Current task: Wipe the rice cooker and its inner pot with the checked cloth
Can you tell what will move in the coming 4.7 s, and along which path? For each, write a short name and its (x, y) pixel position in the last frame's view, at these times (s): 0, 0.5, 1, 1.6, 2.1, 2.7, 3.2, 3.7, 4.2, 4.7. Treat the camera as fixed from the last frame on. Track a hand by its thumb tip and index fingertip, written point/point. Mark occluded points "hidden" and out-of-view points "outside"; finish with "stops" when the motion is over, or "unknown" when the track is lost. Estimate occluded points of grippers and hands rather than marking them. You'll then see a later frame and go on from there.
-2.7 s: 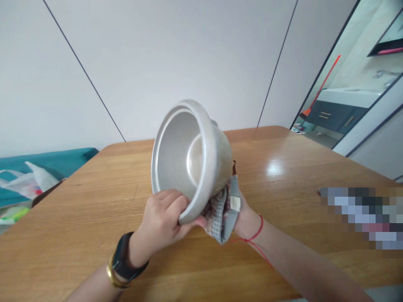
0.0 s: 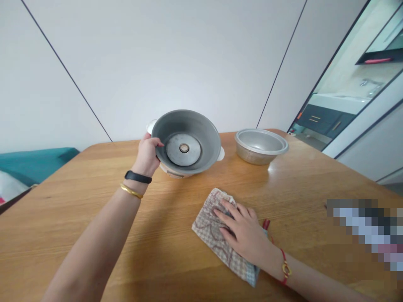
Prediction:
white rice cooker: (186, 144) (190, 166) (209, 163) (206, 166) (203, 165) (213, 164) (215, 171) (217, 169) (209, 164) (199, 166)
checked cloth: (225, 235) (218, 176) (195, 195) (237, 139) (224, 129) (189, 179) (245, 173) (220, 162) (241, 201) (241, 175)
left hand: (163, 143)/(160, 132) (170, 166)/(172, 139) (192, 166)/(194, 139) (189, 158)/(192, 134) (189, 154)/(186, 134) (192, 155)/(189, 137) (193, 163)/(190, 141) (195, 163)/(193, 140) (181, 164)/(177, 148) (176, 156)/(169, 154)
right hand: (221, 230)/(213, 211) (219, 181)/(211, 169) (182, 169)/(175, 177) (217, 150)/(209, 155) (221, 139)/(217, 130) (182, 157)/(178, 153) (223, 172)/(220, 174) (218, 156)/(213, 154) (225, 184)/(219, 185) (244, 170)/(240, 164)

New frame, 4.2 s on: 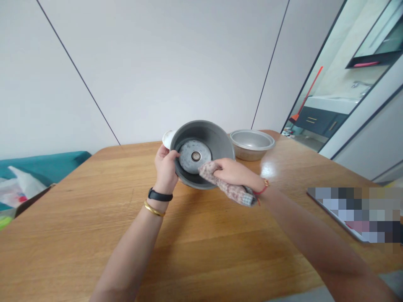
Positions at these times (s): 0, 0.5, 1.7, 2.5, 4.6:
white rice cooker: (201, 154) (195, 159) (202, 157) (197, 160) (200, 183)
checked cloth: (228, 184) (231, 166) (195, 181) (227, 176) (239, 142)
left hand: (180, 154)/(177, 142) (176, 150)/(171, 149) (182, 154)/(180, 166) (191, 170)/(185, 162) (155, 169)/(157, 165)
right hand: (215, 171)/(211, 172) (233, 161)/(230, 157) (194, 197)/(181, 188) (225, 161)/(224, 167) (229, 135)/(226, 141)

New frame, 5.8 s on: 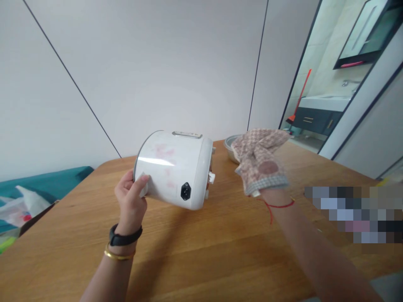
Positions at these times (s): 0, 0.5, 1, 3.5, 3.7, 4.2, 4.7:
silver metal inner pot: (232, 147) (232, 147) (232, 147) hidden (176, 144) (183, 150) (184, 152)
white rice cooker: (174, 169) (196, 200) (191, 183) (182, 169) stops
checked cloth: hidden (230, 167) (228, 165) (266, 190) stops
left hand: (148, 175)/(146, 172) (159, 195)/(160, 186) (169, 202)/(168, 165) (153, 165)/(153, 161) (160, 164)/(148, 152) (169, 165)/(153, 150) (171, 176)/(156, 162)

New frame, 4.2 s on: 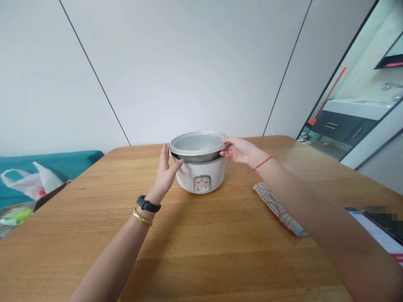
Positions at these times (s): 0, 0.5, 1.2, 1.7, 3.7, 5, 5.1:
silver metal inner pot: (200, 146) (199, 148) (200, 146) (200, 147) (264, 125) stops
white rice cooker: (200, 169) (200, 169) (201, 164) (200, 164) (262, 140) stops
checked cloth: (279, 210) (279, 210) (279, 210) (279, 210) (279, 210) (274, 179) (273, 178)
left hand: (183, 160)/(166, 142) (184, 173)/(168, 155) (198, 181)/(175, 161) (197, 182)/(175, 162) (250, 160)/(242, 141) (168, 209)/(171, 201) (167, 209)/(170, 201)
right hand: (222, 143)/(222, 144) (232, 147)/(230, 157) (201, 184)/(228, 160) (202, 184)/(229, 161) (257, 154)/(285, 140) (261, 167)/(274, 168) (260, 166)/(274, 166)

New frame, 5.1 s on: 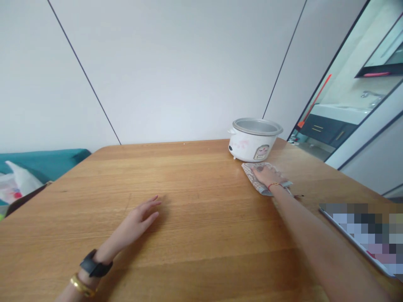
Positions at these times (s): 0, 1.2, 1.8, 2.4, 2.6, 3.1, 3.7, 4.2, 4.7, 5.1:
left hand: (158, 213)/(162, 204) (148, 202)/(149, 199) (143, 202)/(143, 200) (147, 202)/(146, 202) (149, 205)/(147, 204) stops
right hand: (253, 166)/(266, 167) (250, 186)/(253, 180) (241, 200)/(238, 190) stops

